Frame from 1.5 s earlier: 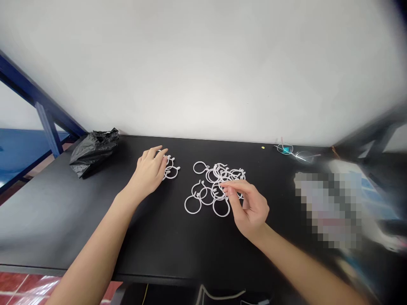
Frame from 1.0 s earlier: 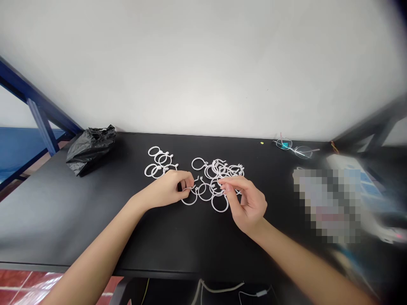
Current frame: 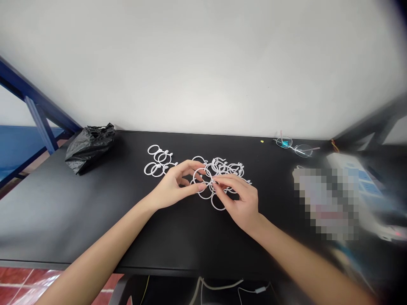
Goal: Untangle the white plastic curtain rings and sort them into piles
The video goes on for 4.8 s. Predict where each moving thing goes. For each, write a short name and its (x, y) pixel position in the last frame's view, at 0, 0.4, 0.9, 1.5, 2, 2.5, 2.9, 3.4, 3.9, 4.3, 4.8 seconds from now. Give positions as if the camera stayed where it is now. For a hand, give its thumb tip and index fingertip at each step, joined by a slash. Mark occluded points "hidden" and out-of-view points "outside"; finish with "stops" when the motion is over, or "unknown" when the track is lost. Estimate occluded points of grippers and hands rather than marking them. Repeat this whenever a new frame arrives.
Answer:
white plastic curtain ring: (202, 179) (203, 177) (202, 178) (201, 178) (201, 179) (195, 178) (168, 158) stops
left hand: (206, 186)/(207, 169) (208, 191)/(208, 167) (208, 191)/(210, 169) (208, 189)/(210, 171) (208, 190)/(209, 172) (203, 185)/(198, 172) (174, 159)/(169, 153) (178, 162)/(176, 150) (194, 176)/(200, 169) (194, 176)/(200, 168) (197, 180)/(206, 182)
right hand: (218, 185)/(211, 182) (219, 185)/(213, 181) (219, 185)/(213, 182) (219, 185)/(214, 184) (219, 184)/(214, 186) (223, 184)/(217, 180) (224, 184)/(217, 181) (223, 184)/(216, 182) (222, 185)/(214, 184) (223, 185)/(214, 185) (221, 181)/(217, 171)

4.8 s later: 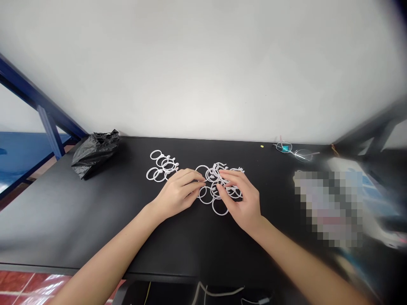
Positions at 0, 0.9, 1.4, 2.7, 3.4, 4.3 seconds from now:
white plastic curtain ring: (202, 173) (203, 183) (201, 186) (201, 188) (186, 169) (180, 163)
left hand: (198, 185)/(207, 187) (207, 195)/(208, 183) (210, 194)/(207, 175) (210, 196)/(208, 179) (194, 174)/(188, 162) (195, 188)/(203, 184)
right hand: (221, 186)/(218, 177) (219, 187)/(213, 184) (217, 190)/(212, 186) (218, 192)/(215, 192) (221, 189)/(217, 183) (224, 189)/(216, 185)

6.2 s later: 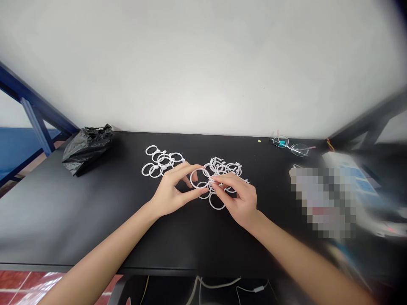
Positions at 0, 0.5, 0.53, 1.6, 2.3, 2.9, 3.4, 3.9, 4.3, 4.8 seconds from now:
white plastic curtain ring: (200, 178) (200, 179) (200, 179) (200, 180) (184, 167) (181, 166) (181, 166) (181, 166) hidden hidden
white plastic curtain ring: (203, 190) (203, 190) (203, 190) (203, 190) (203, 190) (203, 190) (201, 190) (200, 179) (201, 181) (200, 176)
left hand: (205, 189)/(206, 169) (207, 188)/(206, 170) (207, 188)/(205, 170) (207, 187)/(206, 172) (187, 171)/(189, 160) (200, 184)/(203, 174) (198, 182)/(197, 185) (194, 173)/(197, 175) (196, 174)/(200, 175) (205, 187)/(204, 169)

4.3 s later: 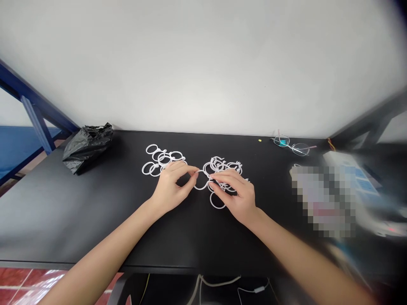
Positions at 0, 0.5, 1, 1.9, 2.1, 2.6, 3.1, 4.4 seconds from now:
white plastic curtain ring: (200, 180) (199, 175) (199, 176) (198, 175) (195, 172) (180, 166) stops
white plastic curtain ring: hidden hidden hidden hidden hidden hidden (211, 183) (198, 180)
left hand: (196, 173)/(200, 174) (205, 186)/(204, 168) (205, 186)/(203, 172) (204, 183)/(202, 170) (199, 177)/(196, 165) (186, 169)/(183, 160) (204, 192)/(212, 183) (201, 172)/(203, 171)
right hand: (213, 184)/(210, 180) (218, 180)/(212, 178) (218, 181)/(212, 179) (218, 183)/(211, 177) (219, 181)/(212, 175) (221, 181)/(212, 176) (231, 178)/(222, 173) (212, 187)/(209, 177)

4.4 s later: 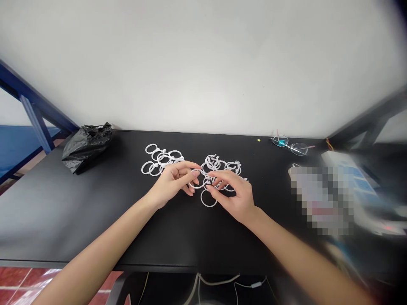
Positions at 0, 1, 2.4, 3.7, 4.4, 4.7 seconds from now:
white plastic curtain ring: (198, 179) (196, 183) (188, 171) (183, 167) (180, 164) (180, 164)
white plastic curtain ring: hidden hidden hidden (217, 178) (211, 176) (208, 179)
left hand: (200, 172)/(202, 170) (209, 192)/(206, 182) (196, 174)/(196, 161) (195, 174)/(198, 171) (204, 184)/(209, 170) (207, 182)/(207, 183)
right hand: (211, 186)/(208, 176) (211, 187)/(206, 183) (218, 179)/(212, 175) (212, 179)/(209, 176) (220, 179)/(211, 178) (216, 181)/(209, 181)

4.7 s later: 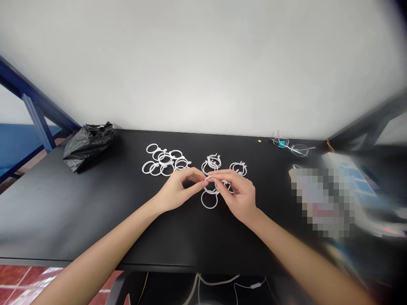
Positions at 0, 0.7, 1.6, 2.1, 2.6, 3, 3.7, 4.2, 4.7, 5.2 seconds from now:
white plastic curtain ring: (209, 179) (204, 173) (194, 182) (193, 183) (185, 172) (186, 172) hidden hidden hidden (181, 169)
white plastic curtain ring: hidden hidden hidden hidden (212, 166) (212, 167) (207, 177) (199, 178) (201, 176) (197, 182)
left hand: (208, 182)/(208, 183) (200, 170)/(202, 169) (204, 184)/(199, 181) (203, 183)/(200, 181) (194, 175)/(190, 163) (194, 173)/(191, 164) (206, 178)/(200, 185) (207, 181)/(201, 182) (209, 184)/(205, 181) (209, 188)/(207, 181)
right hand: (217, 181)/(210, 181) (216, 180)/(211, 177) (211, 188)/(201, 183) (211, 188)/(201, 184) (207, 186)/(204, 179) (208, 185)/(204, 179) (212, 186)/(211, 173) (213, 184)/(208, 178) (214, 184)/(209, 180) (211, 187)/(206, 185)

